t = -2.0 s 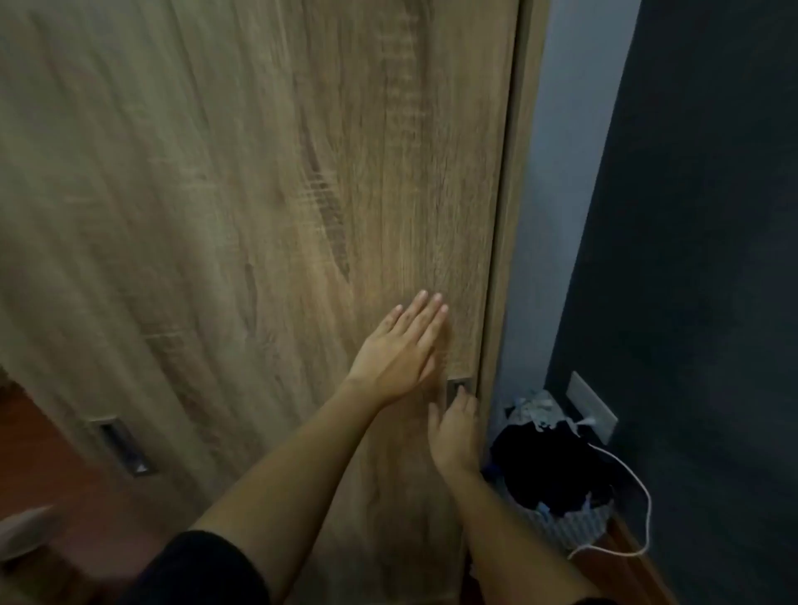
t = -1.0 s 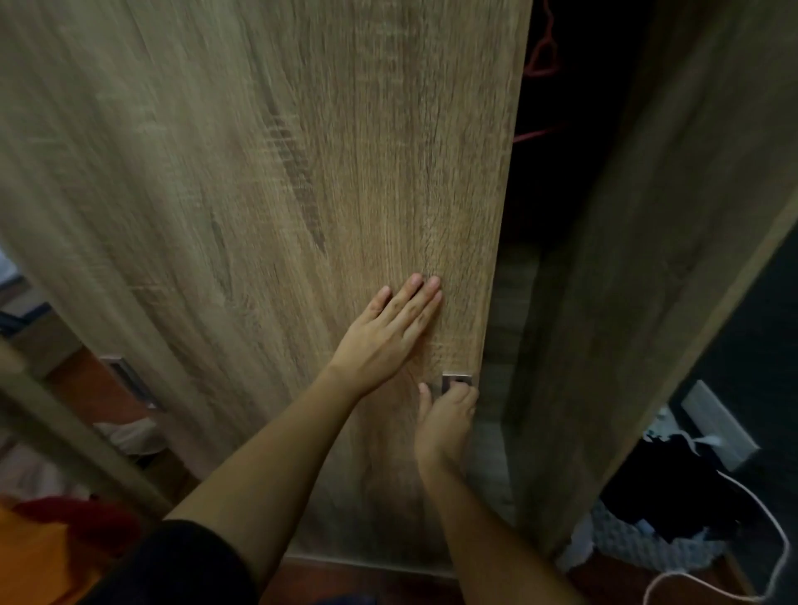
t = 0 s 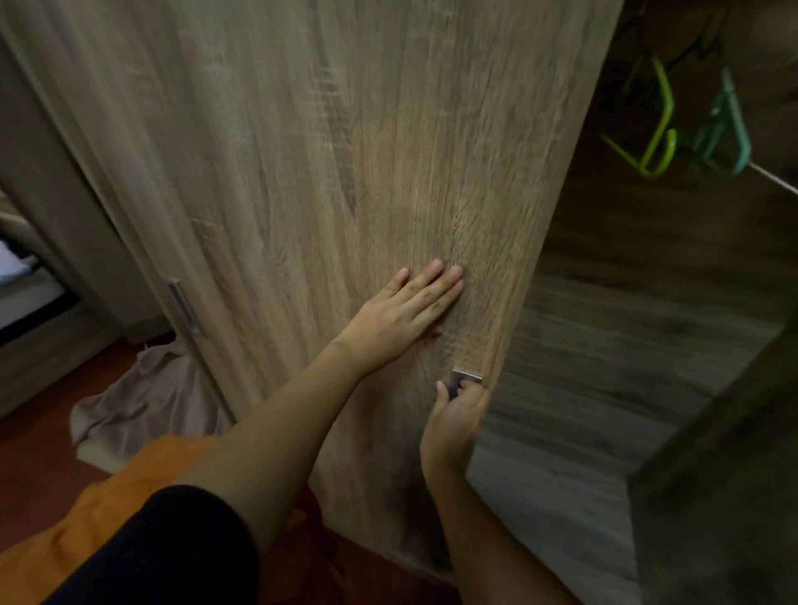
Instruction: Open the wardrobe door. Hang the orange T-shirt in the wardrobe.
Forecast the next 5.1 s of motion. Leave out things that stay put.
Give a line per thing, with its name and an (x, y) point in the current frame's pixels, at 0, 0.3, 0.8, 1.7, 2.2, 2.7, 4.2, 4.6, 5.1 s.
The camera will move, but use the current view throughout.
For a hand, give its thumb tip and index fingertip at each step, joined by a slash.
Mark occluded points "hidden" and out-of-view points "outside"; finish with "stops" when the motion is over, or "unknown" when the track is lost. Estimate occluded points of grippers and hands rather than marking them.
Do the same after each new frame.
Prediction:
wooden sliding wardrobe door: (337, 231) (301, 259) (515, 278) stops
orange T-shirt: (112, 511) (112, 511) (174, 592) (210, 561) (200, 565) (207, 597) (730, 398) (713, 379) (691, 432)
lime-green plastic hanger: (648, 125) (648, 125) (648, 125) (648, 125) (648, 125) (648, 125) (648, 125) (645, 97) (678, 87)
left hand: (439, 317)/(454, 278) (430, 324)/(442, 281) (195, 525)/(177, 486) (52, 530)/(20, 497) outside outside (756, 39)/(701, 76) (688, 68)/(671, 88) (686, 134)/(661, 147)
right hand: (436, 387)/(453, 388) (438, 403)/(453, 388) (262, 438)/(272, 425) (104, 427)/(64, 420) (113, 388)/(109, 401) (230, 432)/(209, 447) outside outside outside

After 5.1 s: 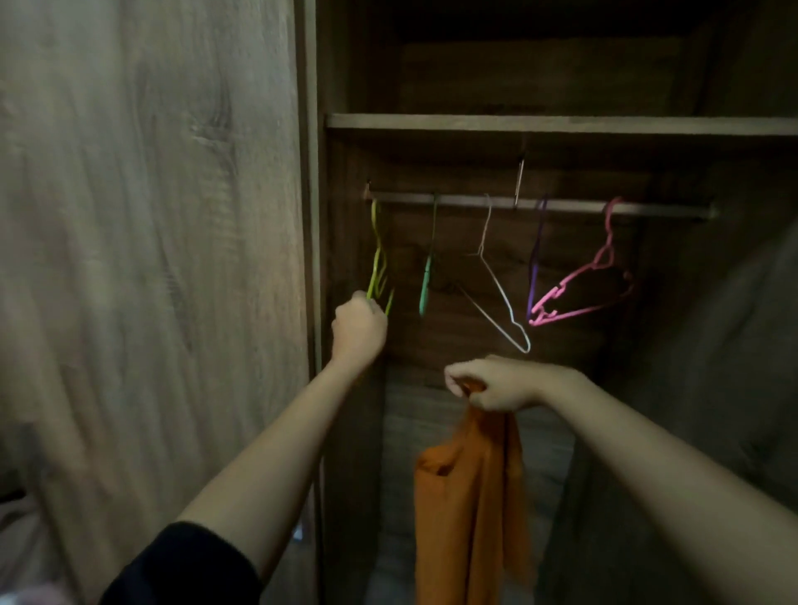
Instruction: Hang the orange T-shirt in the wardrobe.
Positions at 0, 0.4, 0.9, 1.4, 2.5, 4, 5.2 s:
orange T-shirt: (471, 505) (482, 573) (514, 561) (512, 577) (567, 564) (483, 590) (466, 562)
lime-green plastic hanger: (379, 274) (350, 406) (327, 484) (446, 514) (511, 437) (531, 403) (463, 401)
left hand: (371, 302)/(370, 307) (294, 436)/(294, 439) (220, 532)/(240, 532) (355, 520)/(357, 500) (450, 604)/(442, 581) (399, 404)/(417, 391) (365, 355)/(363, 377)
right hand: (472, 399)/(465, 405) (487, 387)/(483, 388) (540, 375)/(523, 371) (503, 450)/(444, 399) (535, 374)/(530, 354) (556, 367)/(552, 383) (545, 383)/(521, 365)

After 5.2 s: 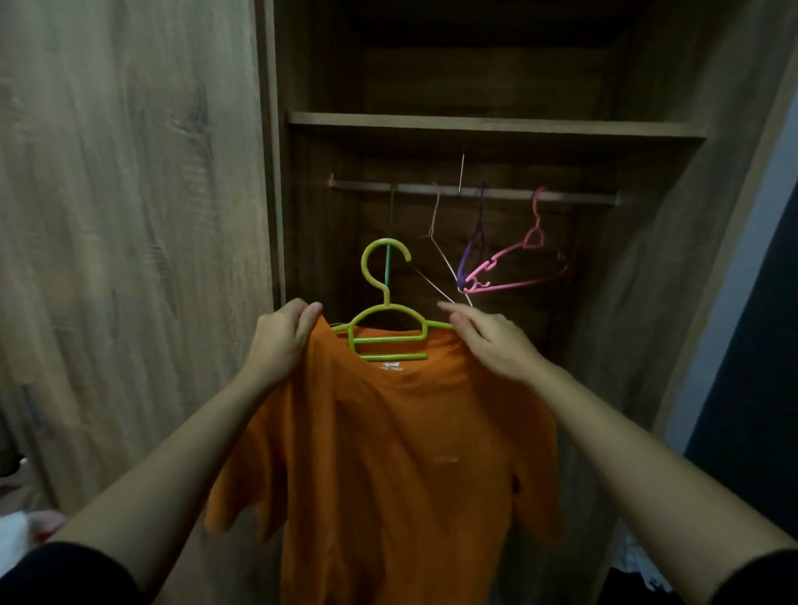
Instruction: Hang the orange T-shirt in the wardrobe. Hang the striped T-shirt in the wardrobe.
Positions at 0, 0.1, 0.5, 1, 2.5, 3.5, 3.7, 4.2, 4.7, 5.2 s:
orange T-shirt: (393, 462) (385, 465) (377, 458) (367, 444) (383, 333) (347, 280) stops
lime-green plastic hanger: (388, 334) (389, 337) (386, 321) (351, 303) (360, 206) (356, 216) stops
white and navy striped T-shirt: (12, 536) (12, 536) (12, 536) (12, 536) (12, 536) (12, 536) (12, 536) outside outside outside
left hand: (314, 302)/(314, 321) (318, 307)/(319, 317) (333, 322)/(325, 330) (293, 308)/(287, 318) (372, 211)/(371, 225) (315, 262)/(307, 250) (193, 363)/(183, 352) outside outside outside
right hand: (452, 322)/(440, 312) (450, 332)/(434, 322) (449, 320)/(443, 298) (458, 344)/(468, 304) (405, 258)/(411, 253) (358, 279)/(354, 257) (264, 350)/(258, 329) outside/(19, 510) outside outside

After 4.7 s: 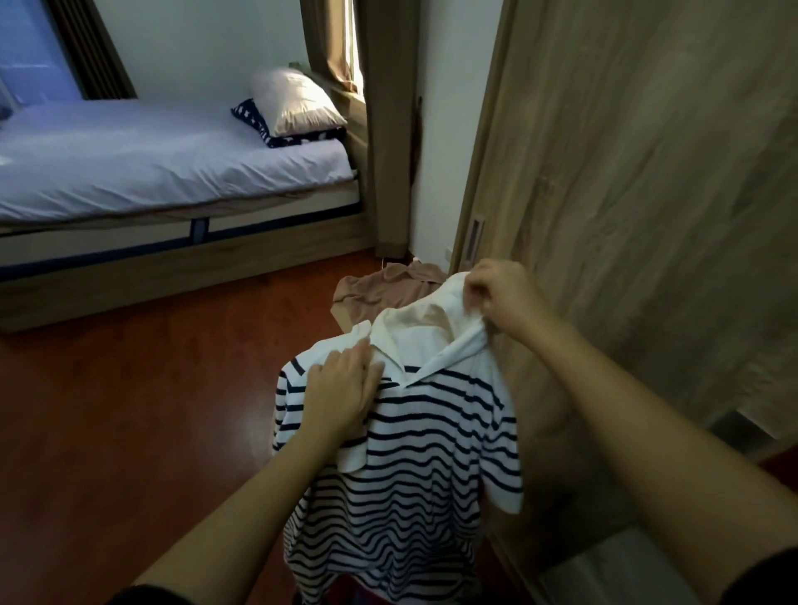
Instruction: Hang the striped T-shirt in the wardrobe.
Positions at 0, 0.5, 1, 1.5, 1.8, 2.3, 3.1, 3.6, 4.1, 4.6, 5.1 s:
white and navy striped T-shirt: (399, 437) (405, 446) (450, 597) hidden hidden hidden hidden hidden hidden hidden hidden
left hand: (381, 354)/(366, 337) (413, 291)/(409, 282) (336, 258)/(330, 242) (689, 403)/(681, 357) unknown
right hand: (479, 290)/(465, 301) (517, 324)/(502, 301) (626, 309)/(619, 309) unknown

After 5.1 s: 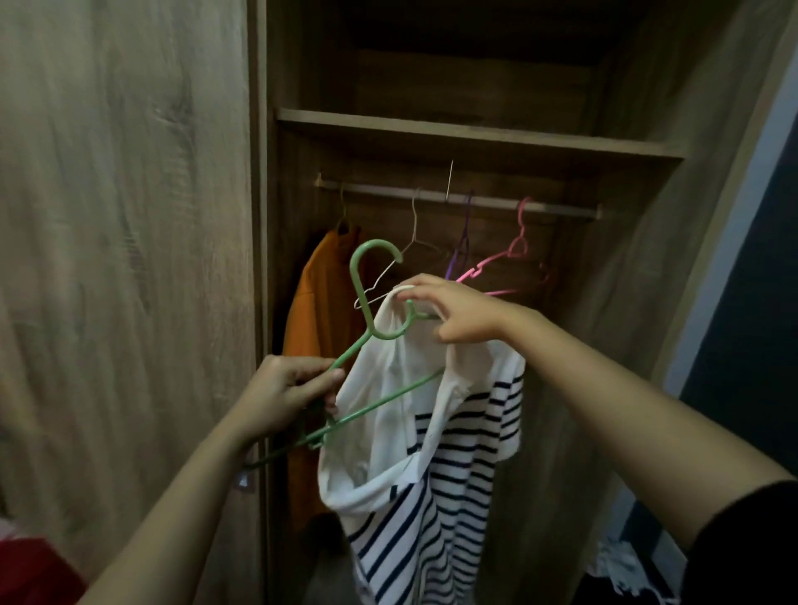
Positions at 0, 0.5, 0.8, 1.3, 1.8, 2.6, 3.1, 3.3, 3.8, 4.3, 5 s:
green plastic hanger: (374, 362) (366, 345) (380, 324) (453, 351) (459, 342) (432, 321) (439, 317) (428, 299) (378, 269) (426, 278) (418, 315)
white and navy striped T-shirt: (418, 455) (460, 446) (487, 427) (461, 459) (453, 468) (407, 465) (416, 464) (407, 452) (365, 424) (407, 431) (428, 459)
left hand: (349, 372)/(354, 392) (338, 361)/(347, 378) (382, 394)/(378, 386) (344, 411)/(345, 409) (307, 383)/(322, 377) (349, 314)/(349, 314) (373, 300)/(350, 308) (359, 290)/(340, 298) (295, 263)/(284, 276) (332, 301)/(329, 272) (319, 338)/(336, 331)
right hand: (439, 328)/(393, 297) (424, 295)/(439, 283) (431, 289)/(457, 278) (508, 317)/(531, 312) (518, 325)/(540, 322) (485, 317)/(510, 334) (497, 309)/(511, 323) (502, 293)/(501, 307) (535, 332)/(535, 308) (521, 288)/(526, 305) (509, 310)/(512, 323)

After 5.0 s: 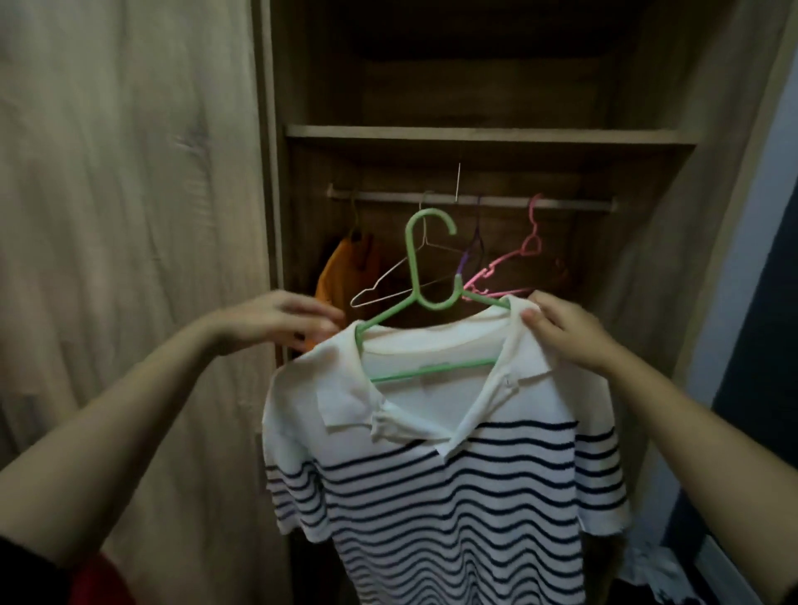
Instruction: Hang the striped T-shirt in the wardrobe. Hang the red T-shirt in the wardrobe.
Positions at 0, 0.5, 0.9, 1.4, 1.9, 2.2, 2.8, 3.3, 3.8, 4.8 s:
green plastic hanger: (426, 318) (396, 299) (376, 285) (354, 271) (382, 227) (392, 238) (393, 234) hidden hidden hidden
white and navy striped T-shirt: (449, 462) (412, 436) (388, 419) (361, 400) (403, 378) (415, 397) (394, 420) stops
white wire hanger: (405, 268) (408, 260) (414, 253) (420, 247) (426, 240) (430, 244) (435, 257) hidden hidden hidden
red collared T-shirt: (97, 580) (97, 580) (97, 580) (97, 580) (97, 580) (97, 580) (97, 580) (97, 580) outside outside
right hand: (517, 309)/(521, 322) (385, 282)/(401, 272) unknown

